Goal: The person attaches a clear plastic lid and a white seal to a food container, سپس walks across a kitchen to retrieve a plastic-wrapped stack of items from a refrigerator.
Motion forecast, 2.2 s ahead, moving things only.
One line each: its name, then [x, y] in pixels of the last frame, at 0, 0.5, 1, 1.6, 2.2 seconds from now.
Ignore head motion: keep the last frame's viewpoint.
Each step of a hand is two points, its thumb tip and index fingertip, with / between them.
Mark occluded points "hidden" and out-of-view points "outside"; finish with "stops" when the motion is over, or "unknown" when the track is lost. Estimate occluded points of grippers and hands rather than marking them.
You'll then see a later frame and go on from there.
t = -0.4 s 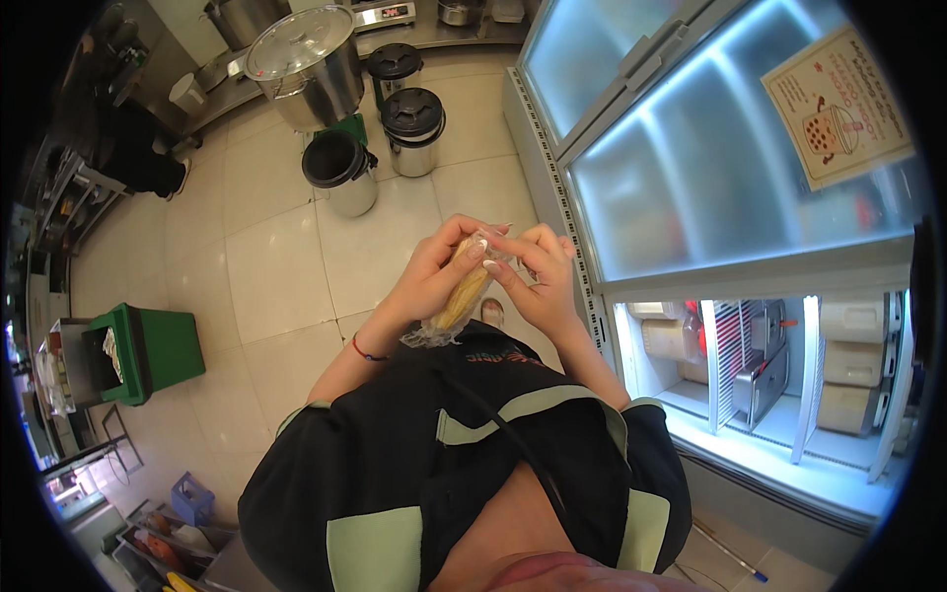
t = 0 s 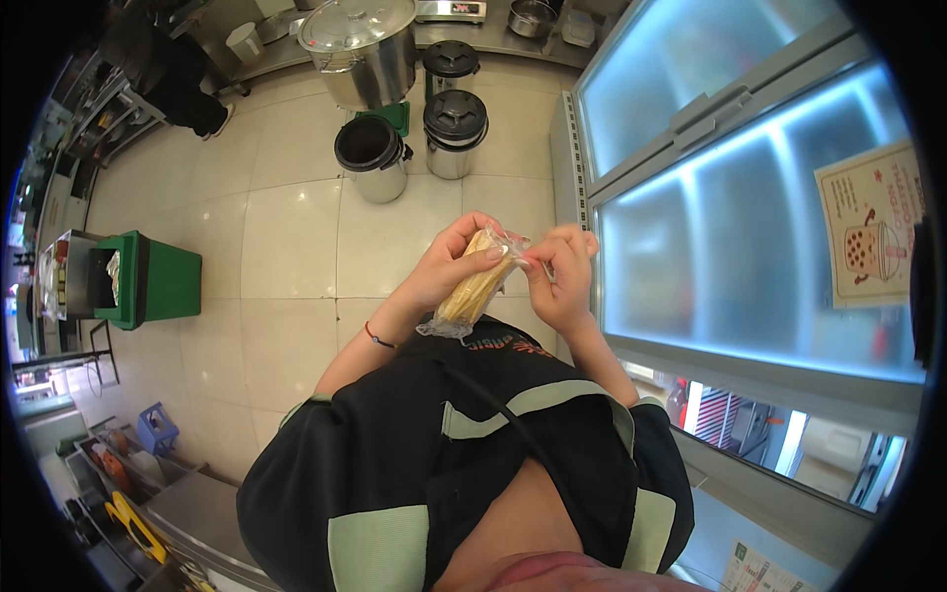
plastic-wrapped yellow food item: [472, 287] [485, 253] [378, 281] [338, 291] [333, 324]
left hand: [498, 252]/[500, 237] [486, 210]/[480, 200] [338, 255]/[340, 237] [325, 271]/[302, 247] [316, 305]/[306, 277]
right hand: [519, 258]/[527, 257] [524, 193]/[536, 193] [400, 221]/[407, 241] [348, 274]/[368, 277] [344, 311]/[346, 269]

